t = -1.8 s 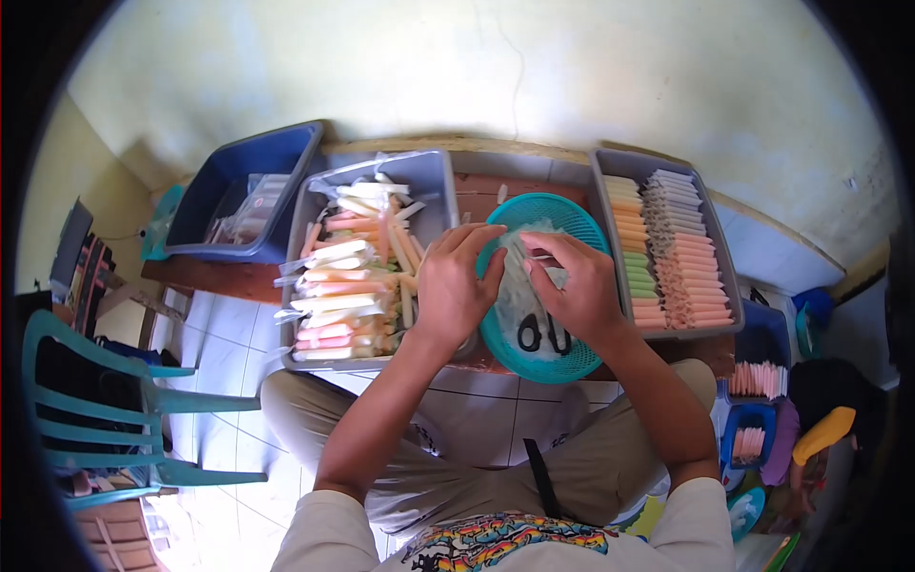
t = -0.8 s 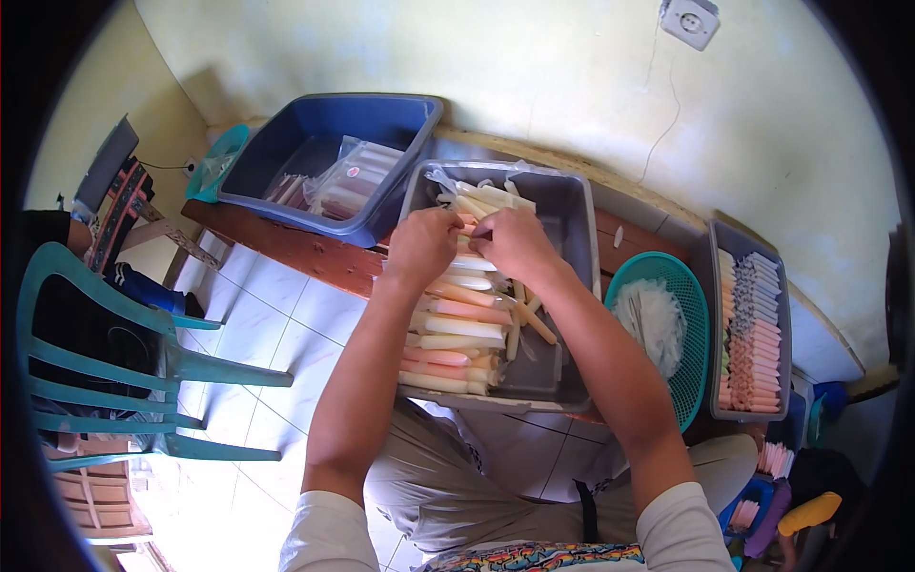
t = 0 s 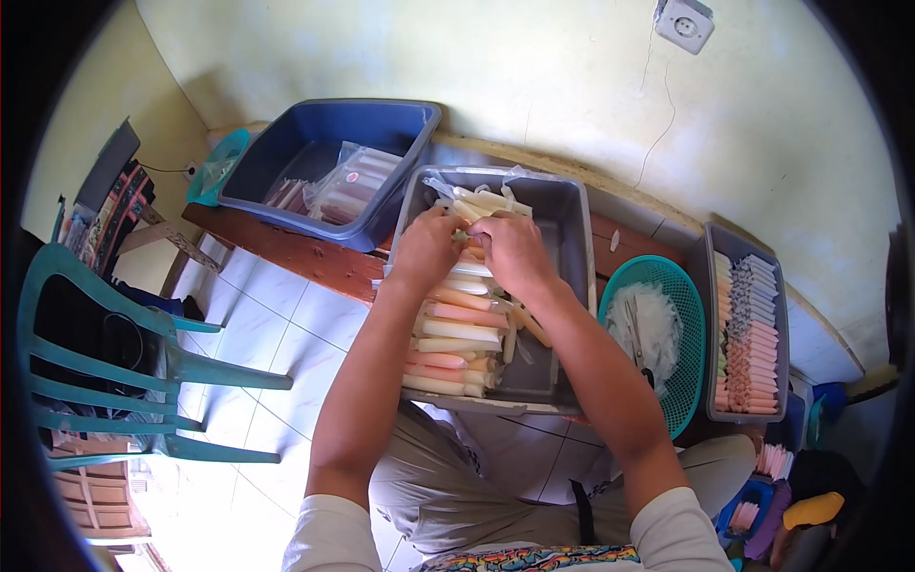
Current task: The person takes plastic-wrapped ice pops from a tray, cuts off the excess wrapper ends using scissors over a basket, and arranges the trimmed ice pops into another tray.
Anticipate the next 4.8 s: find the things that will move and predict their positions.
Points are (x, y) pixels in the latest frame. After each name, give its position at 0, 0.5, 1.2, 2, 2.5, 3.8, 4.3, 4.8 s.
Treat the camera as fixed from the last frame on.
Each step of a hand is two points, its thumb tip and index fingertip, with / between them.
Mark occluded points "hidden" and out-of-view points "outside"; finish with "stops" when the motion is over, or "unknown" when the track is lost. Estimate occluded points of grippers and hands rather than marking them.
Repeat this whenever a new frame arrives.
black-handled scissors: (638, 350) (638, 350) (638, 350) (638, 350) (638, 350) (656, 358) stops
green ice pop: (460, 236) (477, 230) (616, 300) (642, 313) (634, 305) (623, 289) (630, 303) (628, 304)
left hand: (460, 246)/(464, 228) (478, 237)/(483, 219) (607, 310)/(627, 288) (634, 320)/(648, 303) (626, 315)/(639, 297) (615, 298)/(624, 280) (623, 310)/(634, 292) (621, 313)/(635, 294)
right hand: (480, 238)/(472, 233) (517, 235)/(507, 228) (660, 309)/(662, 300) (693, 323)/(692, 314) (643, 377)/(658, 336) (633, 409)/(661, 338) (635, 396)/(664, 326) (632, 394)/(659, 327)

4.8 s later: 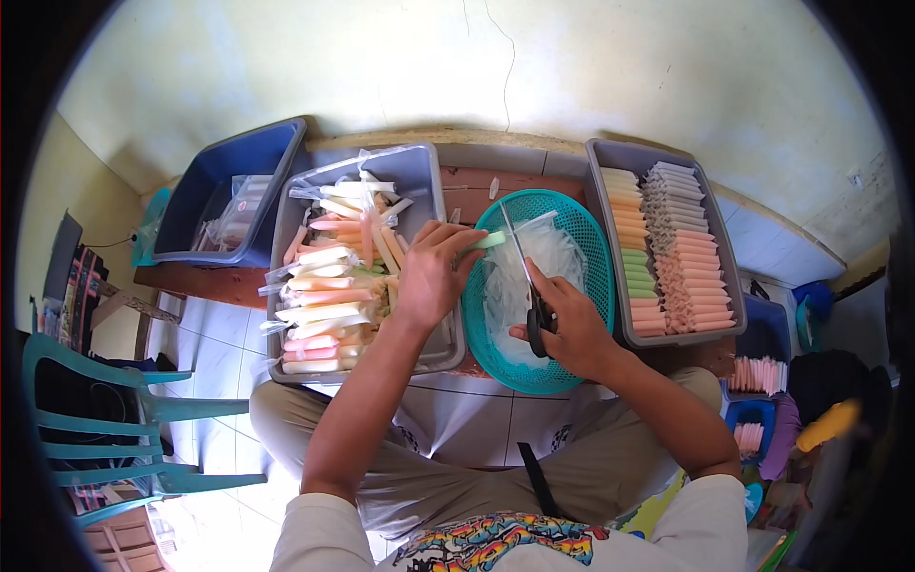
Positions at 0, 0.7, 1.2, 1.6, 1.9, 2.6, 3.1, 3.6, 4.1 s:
green ice pop: (480, 245) (481, 247) (487, 245) (486, 248) (486, 249) (520, 242) (639, 233) (649, 243) (630, 253)
left hand: (478, 256)/(483, 233) (475, 258)/(483, 236) (481, 259)/(487, 235) (484, 260)/(489, 236) (484, 261)/(489, 237) (520, 258)/(520, 230) (641, 243)/(630, 216) (640, 241)/(641, 229) (613, 255)/(615, 254)
right hand: (508, 337)/(529, 259) (514, 337)/(532, 265) (514, 327)/(533, 264) (524, 326)/(532, 265) (528, 328)/(529, 268) (541, 311)/(542, 257) (644, 258)/(650, 245) (662, 250)/(663, 246) (644, 258)/(640, 260)

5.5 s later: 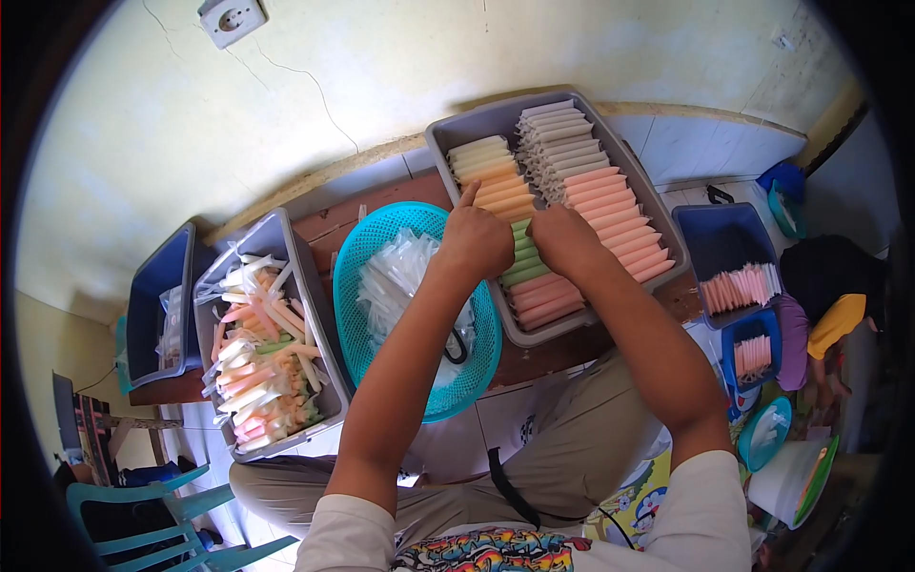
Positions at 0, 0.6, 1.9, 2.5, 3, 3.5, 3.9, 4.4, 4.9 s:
green ice pop: (520, 227) (501, 240) (501, 240) hidden hidden hidden hidden hidden hidden
left hand: (491, 249)/(484, 254) (466, 242)/(480, 217) (227, 337)/(224, 329) (234, 328)/(235, 325) (234, 328)/(236, 328) (233, 329)/(238, 330) (234, 330)/(238, 330) (215, 332)/(220, 327) (224, 339)/(235, 331)
right hand: (543, 237)/(540, 236) (516, 232)/(512, 201) (259, 341)/(242, 319) (283, 331)/(279, 326) (291, 329)/(293, 326) (310, 336)/(309, 329) (308, 335)/(311, 332) (259, 321)/(260, 318) (237, 321)/(233, 316)

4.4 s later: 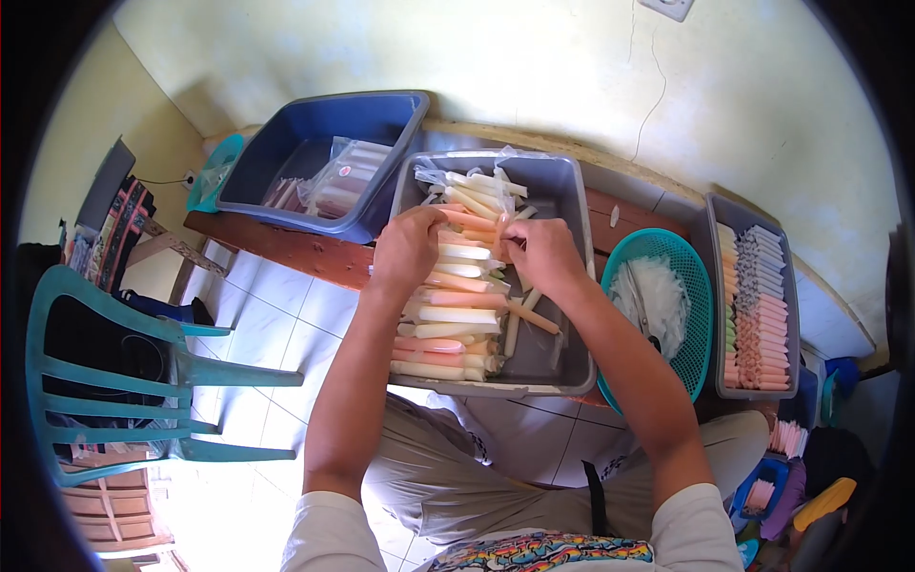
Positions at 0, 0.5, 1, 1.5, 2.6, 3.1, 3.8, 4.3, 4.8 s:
green ice pop: hidden hidden hidden hidden hidden (460, 224) (467, 199) (479, 192) (582, 269)
left hand: (436, 220)/(441, 218) (428, 233)/(441, 232) (423, 244)/(435, 242) (426, 242)/(438, 239) (436, 236)/(441, 238) (436, 230)/(446, 228) (456, 196)/(453, 183) (478, 195)/(475, 170) (582, 270)/(587, 239)
right hand: (504, 243)/(504, 241) (461, 225)/(457, 217) (461, 213)/(462, 203) (460, 221)/(461, 225) (466, 219)/(476, 215) (471, 230)/(469, 220) (468, 190)/(470, 175) (489, 182)/(489, 166) (605, 237)/(598, 218)

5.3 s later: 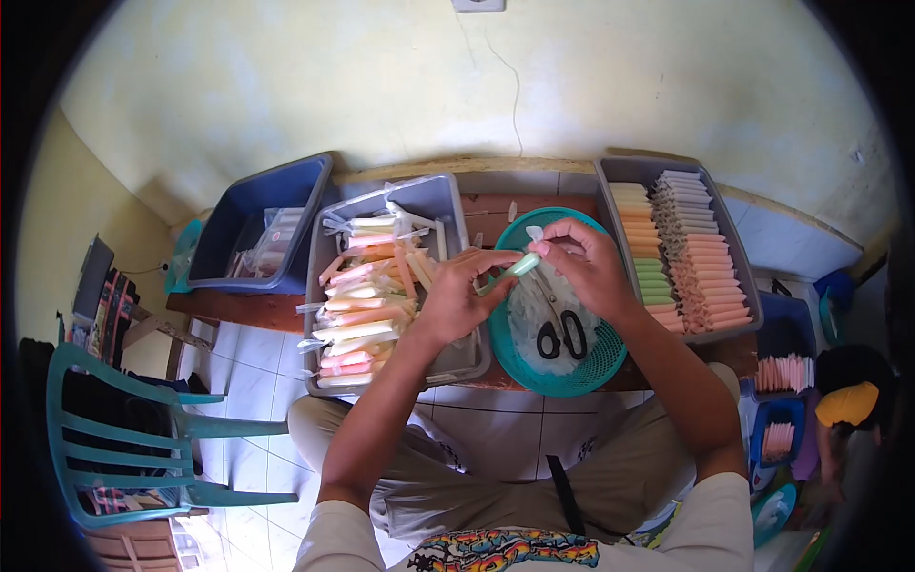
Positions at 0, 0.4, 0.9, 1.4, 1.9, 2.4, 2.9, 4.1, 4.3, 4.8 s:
green ice pop: (515, 272) (517, 277) (509, 273) (509, 266) (511, 266) (487, 252) (499, 260) stops
left hand: (515, 286)/(521, 257) (513, 287)/(525, 260) (508, 284)/(516, 256) (500, 278)/(509, 254) (503, 278)/(512, 255) (480, 261)/(487, 236) (489, 272)/(498, 249) (489, 275)/(499, 253) stops
right hand: (538, 249)/(537, 240) (557, 257)/(546, 247) (555, 278)/(554, 261) (549, 346)/(561, 298) (556, 340)/(563, 291) (557, 355)/(561, 286) (550, 355)/(549, 283) (544, 348)/(550, 281) stops

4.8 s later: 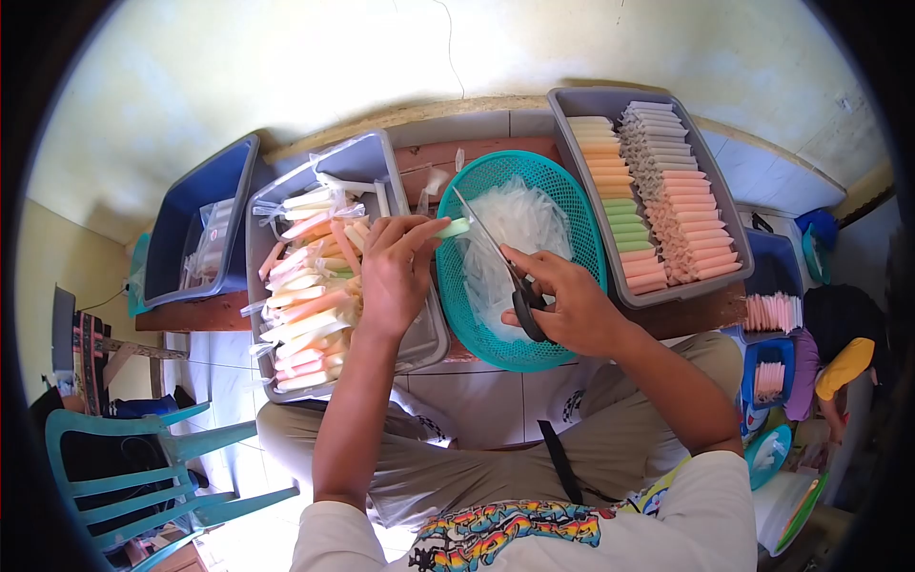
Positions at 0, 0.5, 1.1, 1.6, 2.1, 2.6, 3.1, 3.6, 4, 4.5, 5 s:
black-handled scissors: (512, 272) (518, 261) (523, 255) (518, 256) (533, 285) stops
green ice pop: (446, 230) (444, 228) (446, 228) (447, 230) (494, 211) (638, 158) (643, 207) (629, 235) stops
left hand: (432, 243)/(443, 221) (432, 243)/(440, 218) (443, 241)/(445, 216) (445, 243)/(447, 217) (492, 233)/(485, 184) (641, 169)/(619, 115) (630, 208)/(635, 193) (624, 233)/(616, 234) (618, 237)/(608, 241) stops
right hand: (507, 322)/(501, 243) (510, 310)/(516, 240) (529, 302)/(527, 244) (530, 291)/(525, 249) (537, 291)/(539, 247) (651, 194)/(651, 173) (661, 215)/(659, 201) (648, 228)/(642, 230) stops

